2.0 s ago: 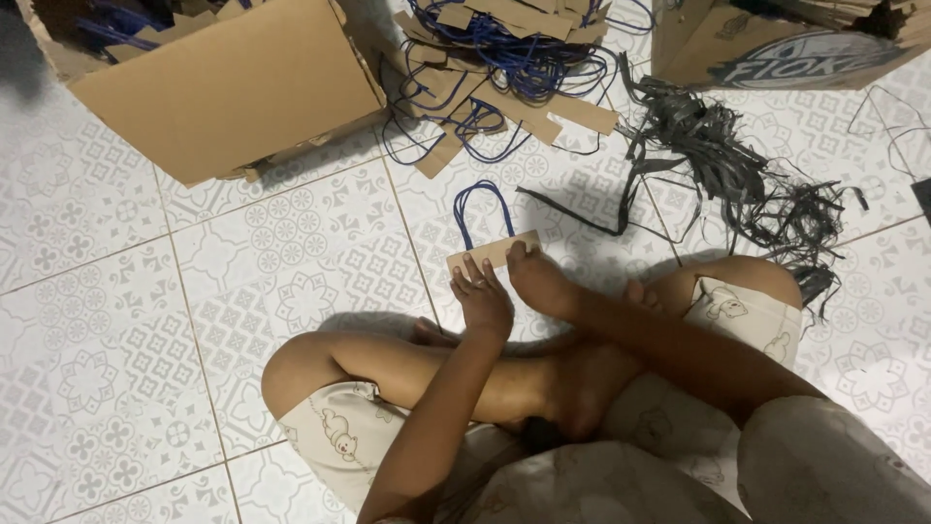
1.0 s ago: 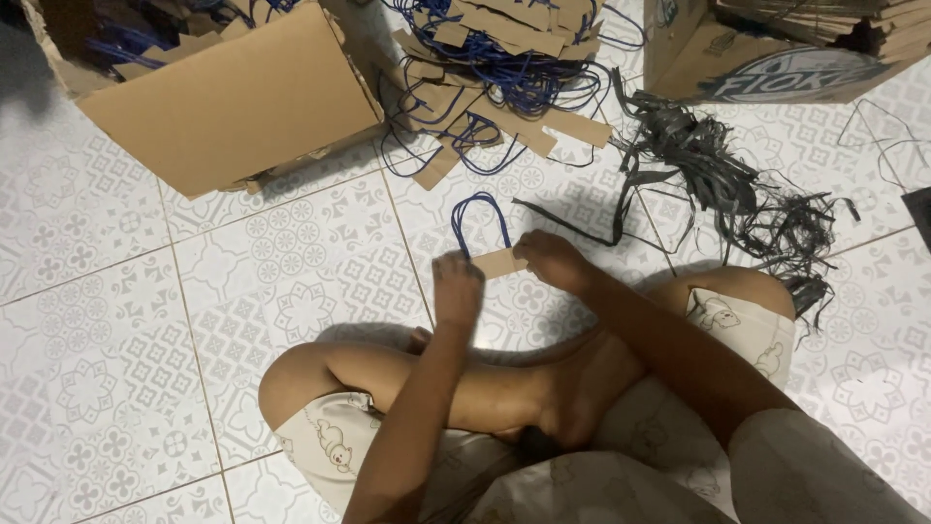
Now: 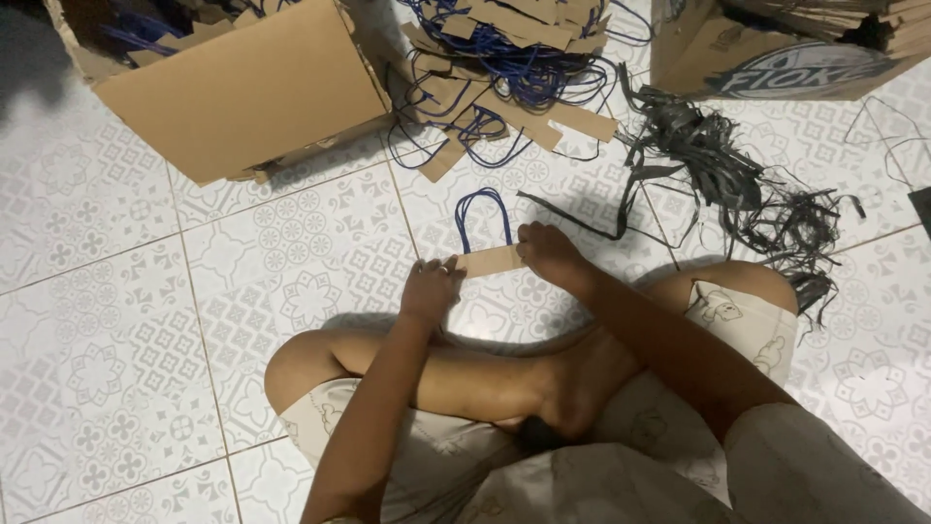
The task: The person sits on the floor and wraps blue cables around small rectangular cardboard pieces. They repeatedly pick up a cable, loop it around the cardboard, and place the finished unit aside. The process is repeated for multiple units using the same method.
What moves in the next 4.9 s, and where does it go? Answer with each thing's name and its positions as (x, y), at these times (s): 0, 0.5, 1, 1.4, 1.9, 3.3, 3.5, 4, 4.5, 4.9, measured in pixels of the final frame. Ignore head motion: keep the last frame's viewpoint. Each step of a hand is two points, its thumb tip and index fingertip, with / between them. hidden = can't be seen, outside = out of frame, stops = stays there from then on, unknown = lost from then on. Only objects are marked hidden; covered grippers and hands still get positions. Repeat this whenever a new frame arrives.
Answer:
cardboard strip with blue cord loop: (528, 124) (528, 124) (528, 124) (528, 124) (528, 124) (515, 160) (520, 223) (488, 250) stops
left hand: (456, 298)/(462, 274) (519, 301)/(508, 258) (519, 304)/(510, 260) (520, 304)/(512, 259) (519, 304)/(511, 258) (493, 234)/(445, 191) (480, 238)/(441, 192) (460, 242)/(456, 238) (481, 285)/(458, 233) (471, 283)/(462, 243)
right hand: (515, 252)/(516, 254) (513, 247)/(525, 251) (480, 215)/(466, 210) (479, 196)/(469, 196) (492, 195)/(485, 184) (538, 122)/(546, 114) (533, 172)/(533, 161) (516, 276)/(518, 211) (525, 275)/(514, 235) (522, 266)/(513, 241)

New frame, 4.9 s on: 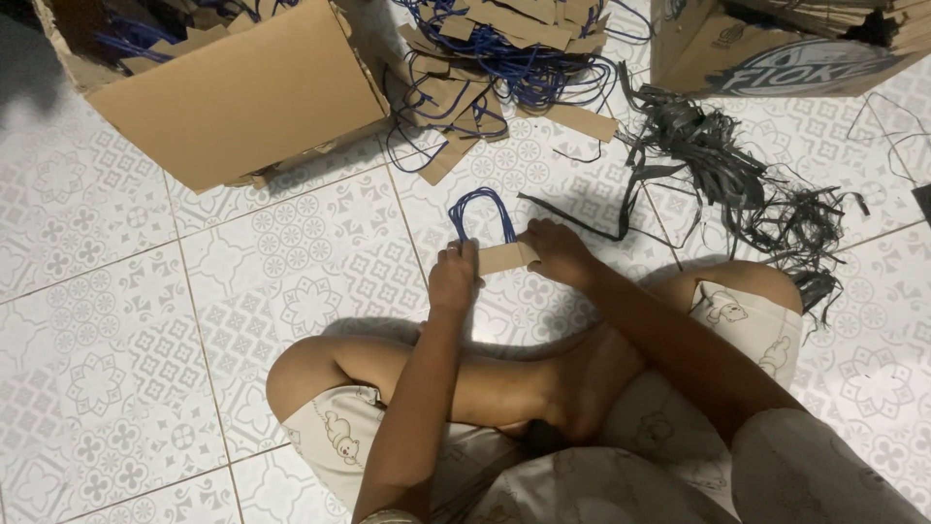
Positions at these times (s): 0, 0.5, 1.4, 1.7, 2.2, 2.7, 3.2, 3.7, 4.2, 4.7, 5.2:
cardboard strip with blue cord loop: hidden hidden hidden hidden hidden (459, 174) (456, 224) (458, 186) (459, 229) (472, 232) (481, 233)
cardboard strip with blue cord loop: hidden hidden hidden hidden hidden hidden (435, 199) (392, 228) stops
left hand: (478, 284)/(469, 244) (522, 300)/(508, 256) (523, 302)/(508, 257) (527, 302)/(509, 256) (485, 225)/(477, 206) (461, 215)/(396, 184) (399, 204)/(402, 198) (349, 211)/(318, 212) (453, 213)/(448, 223) (442, 225)/(468, 230) (442, 230)/(455, 237)
right hand: (530, 267)/(520, 241) (530, 269)/(523, 247) (486, 217)/(472, 204) (491, 194)/(485, 197) (496, 168)/(486, 147) (523, 131)/(509, 141) (538, 149)/(524, 152) (561, 151)/(545, 156) (552, 160)/(563, 128) (519, 212)/(511, 220) (529, 202)/(520, 210)

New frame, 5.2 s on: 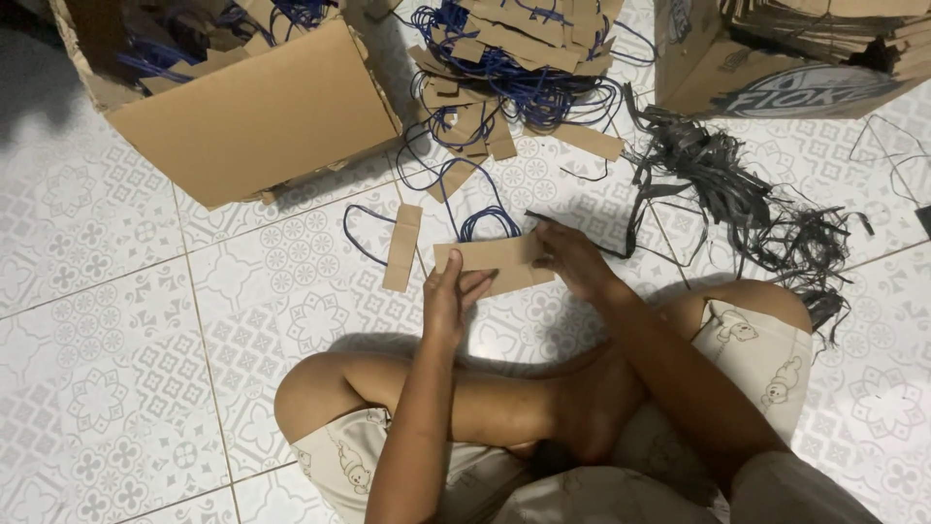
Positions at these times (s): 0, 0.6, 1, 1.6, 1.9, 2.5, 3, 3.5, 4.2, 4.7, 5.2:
cardboard strip with blue cord loop: (490, 255) (494, 264) (492, 256) (486, 248) (486, 249) (492, 253) (498, 256) (491, 252) (497, 270) (505, 278) (496, 281)
left hand: (452, 252)/(464, 258) (466, 253)/(468, 260) (459, 251)/(462, 258) (453, 250)/(457, 256) (452, 249)/(456, 257) (458, 250)/(464, 257) (466, 253)/(470, 260) (459, 252)/(463, 259) (468, 276)/(452, 280) (508, 296)/(497, 258) (505, 291)/(515, 263)
right hand: (539, 224)/(530, 231) (538, 202)/(529, 191) (537, 175)/(526, 175) (515, 196)/(512, 186) (512, 197)/(511, 187) (514, 185)/(515, 179) (523, 181)/(520, 179) (543, 188)/(528, 191) (536, 251)/(533, 246) (532, 265)/(531, 261) (535, 290)/(524, 267)

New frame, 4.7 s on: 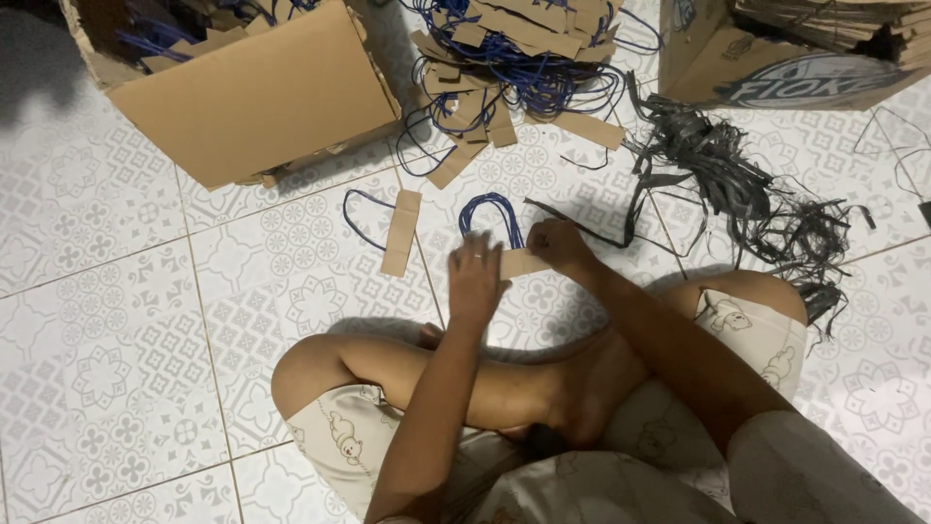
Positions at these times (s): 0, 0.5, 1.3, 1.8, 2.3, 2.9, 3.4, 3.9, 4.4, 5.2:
left hand: (507, 281)/(497, 243) (504, 277)/(515, 249) (519, 292)/(510, 256) (508, 295)/(510, 251) (470, 289)/(451, 240) (460, 267)/(461, 244) (459, 268)/(460, 258) (466, 271)/(466, 250) stops
right hand: (532, 251)/(531, 247) (534, 276)/(524, 252) (542, 296)/(525, 255) (535, 262)/(532, 236) (543, 275)/(544, 234) (531, 276)/(520, 232) (530, 269)/(523, 243) (530, 271)/(524, 244) (536, 269)/(509, 226) (531, 270)/(524, 251)

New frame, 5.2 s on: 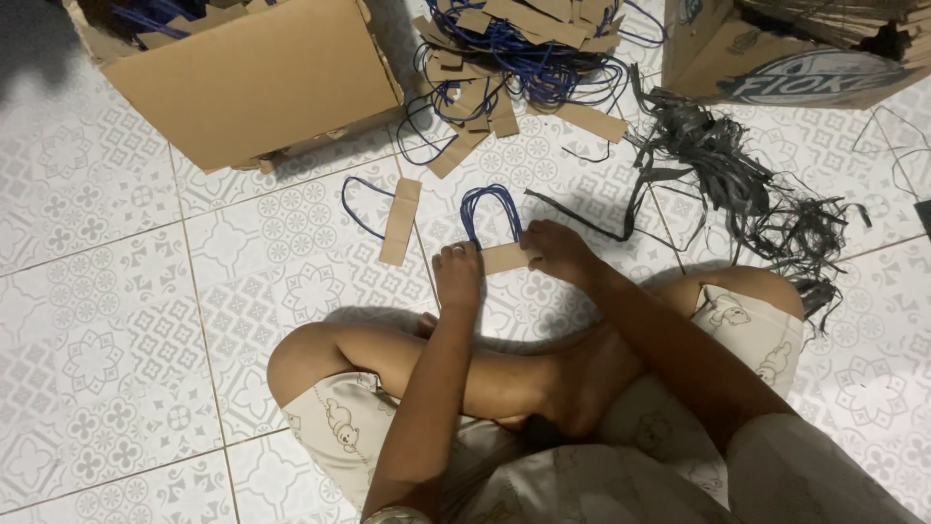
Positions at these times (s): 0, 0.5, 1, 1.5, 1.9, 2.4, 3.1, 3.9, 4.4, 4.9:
cardboard strip with blue cord loop: (400, 221) (400, 221) (400, 221) (400, 221) (400, 221) (400, 221) (400, 221) (400, 221) (402, 223) (493, 222)
left hand: (468, 262)/(465, 247) (536, 307)/(519, 261) (537, 307)/(520, 261) (535, 311)/(521, 261) (536, 310)/(521, 262) (521, 297)/(521, 262) (463, 270)/(461, 251) (490, 288)/(456, 243) (409, 258)/(384, 241) (465, 259)/(458, 224)
right hand: (531, 267)/(525, 248) (530, 260)/(521, 251) (518, 220)/(515, 209) (496, 201)/(482, 198) (500, 207)/(480, 206) (514, 219)/(517, 214) (536, 280)/(530, 244) (549, 240)/(545, 242) (556, 228)/(554, 220) (539, 217)/(545, 185)

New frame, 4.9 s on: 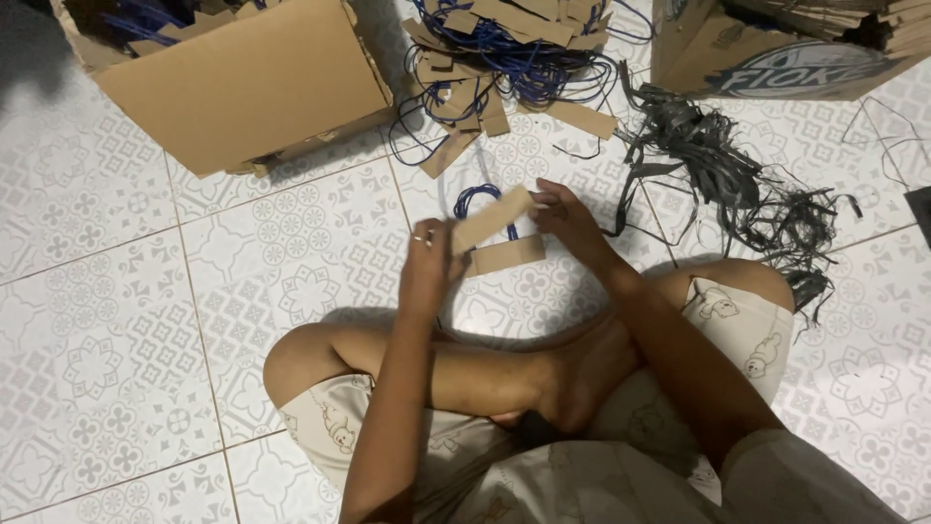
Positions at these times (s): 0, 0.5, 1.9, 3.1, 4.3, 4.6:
cardboard strip with blue cord loop: (487, 220) (509, 251) (511, 254) (511, 265) stops
left hand: (460, 258)/(452, 223) (487, 272)/(471, 234) (450, 232)/(452, 218) (458, 229)/(460, 216) (479, 232)/(474, 232) (474, 230)/(462, 226)
right hand: (534, 214)/(539, 182) (530, 241)/(532, 230) (533, 245)/(536, 234) (533, 251)/(535, 240) (524, 263)/(526, 249) (526, 261)/(528, 247)

